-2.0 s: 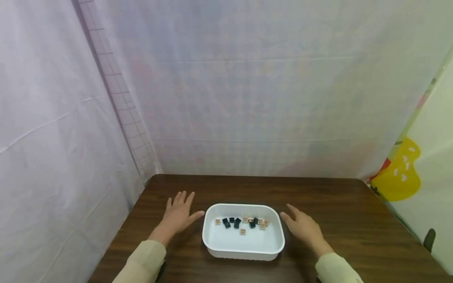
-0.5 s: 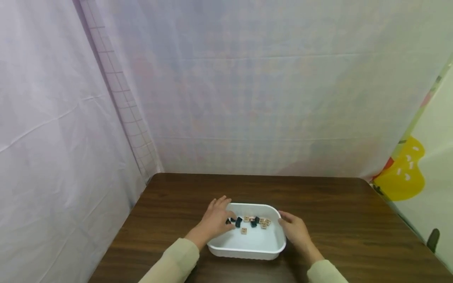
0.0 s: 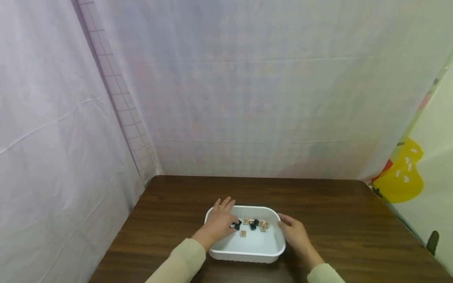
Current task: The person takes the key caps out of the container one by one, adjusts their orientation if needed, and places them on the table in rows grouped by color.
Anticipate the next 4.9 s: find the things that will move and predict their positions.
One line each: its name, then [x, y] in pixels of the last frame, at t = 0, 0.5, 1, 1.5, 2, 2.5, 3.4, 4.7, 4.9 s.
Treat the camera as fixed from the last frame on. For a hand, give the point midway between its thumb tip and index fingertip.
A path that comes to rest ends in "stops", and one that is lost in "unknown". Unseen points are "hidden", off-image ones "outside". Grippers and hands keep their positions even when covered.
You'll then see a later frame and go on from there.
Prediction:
black keycap: [237, 227] [237, 228] [238, 226] [224, 208] [199, 209] [187, 215] [189, 220] stops
left hand: [243, 224] [243, 226] [243, 223] [230, 208] [206, 208] [194, 215] [195, 218] [233, 219] [235, 222]

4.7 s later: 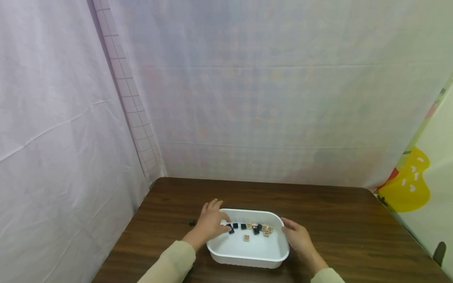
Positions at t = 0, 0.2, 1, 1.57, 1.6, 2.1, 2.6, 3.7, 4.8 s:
black keycap: [231, 231] [231, 231] [233, 233] [228, 216] [227, 215] [197, 209] [186, 221] stops
left hand: [236, 223] [237, 226] [240, 231] [235, 215] [234, 214] [205, 208] [192, 219] [198, 216] [253, 219]

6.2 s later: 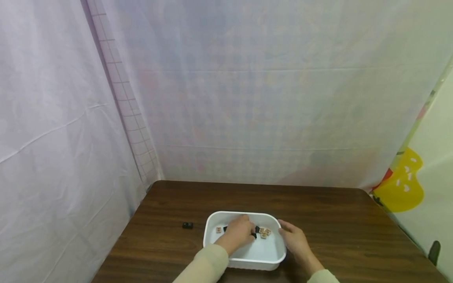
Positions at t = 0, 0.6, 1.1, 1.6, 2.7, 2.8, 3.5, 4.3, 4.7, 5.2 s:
black keycap: [254, 235] [253, 234] [250, 228] [248, 223] [244, 217] [238, 212] [181, 213] [180, 224] stops
left hand: [259, 234] [258, 234] [254, 227] [253, 222] [251, 214] [245, 210] [190, 211] [187, 221] [194, 211] [228, 212]

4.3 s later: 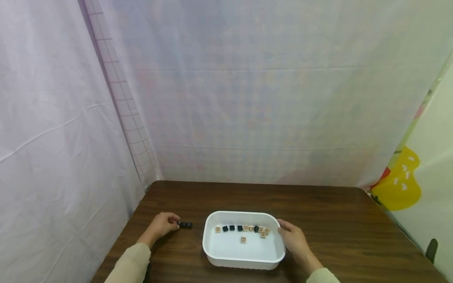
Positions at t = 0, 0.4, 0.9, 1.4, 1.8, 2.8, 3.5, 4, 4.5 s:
black keycap: [240, 228] [240, 228] [240, 228] [240, 228] [240, 228] [240, 226] [237, 219] [233, 216] [205, 207]
left hand: [187, 221] [193, 211] [227, 212] [243, 224] [245, 225] [246, 226] [246, 219] [241, 215] [214, 206]

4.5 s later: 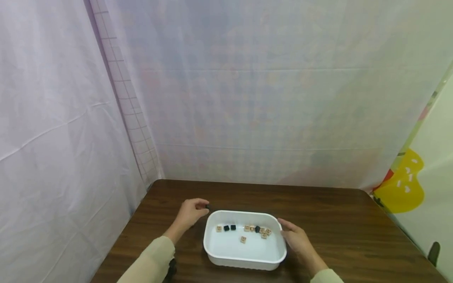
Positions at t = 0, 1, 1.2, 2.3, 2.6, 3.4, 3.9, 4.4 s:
black keycap: [207, 207] [175, 223] stops
left hand: [216, 205] [182, 221] [183, 221] [248, 214] [260, 224] [261, 231] [260, 230] [259, 224]

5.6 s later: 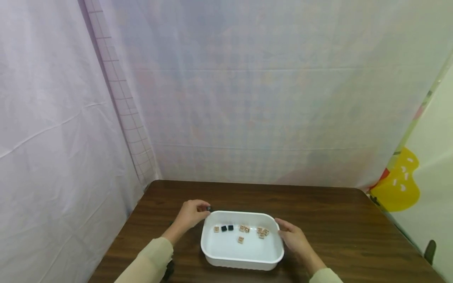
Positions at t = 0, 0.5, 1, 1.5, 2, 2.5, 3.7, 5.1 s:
black keycap: [210, 208] [177, 212] [165, 222] stops
black keycap: [224, 229] [224, 229] [224, 229] [224, 229] [224, 229] [224, 229] hidden [229, 220]
left hand: [217, 208] [185, 210] [174, 220] [176, 221] [179, 214] [213, 203] [231, 230] [238, 222]

